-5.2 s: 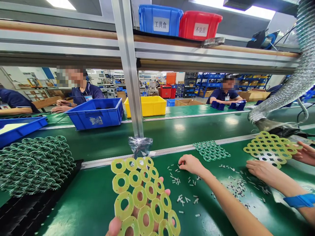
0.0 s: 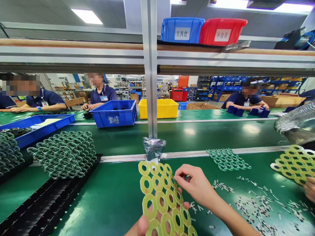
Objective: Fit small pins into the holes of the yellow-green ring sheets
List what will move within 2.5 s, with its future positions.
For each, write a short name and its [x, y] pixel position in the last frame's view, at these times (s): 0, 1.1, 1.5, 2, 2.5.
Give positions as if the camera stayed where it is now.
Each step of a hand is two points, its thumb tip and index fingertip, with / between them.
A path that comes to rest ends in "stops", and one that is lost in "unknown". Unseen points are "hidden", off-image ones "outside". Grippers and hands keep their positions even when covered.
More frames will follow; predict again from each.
yellow-green ring sheet: [164, 200] [165, 199] [164, 199] [162, 198] [158, 196]
left hand: [140, 223]/[180, 197] [143, 196]/[175, 189] [143, 196]/[174, 188] [138, 194]/[174, 185] [129, 199]/[171, 186]
right hand: [178, 177]/[177, 183] [186, 173]/[182, 175] [188, 169]/[183, 171] [183, 171]/[183, 173] [171, 177]/[173, 173]

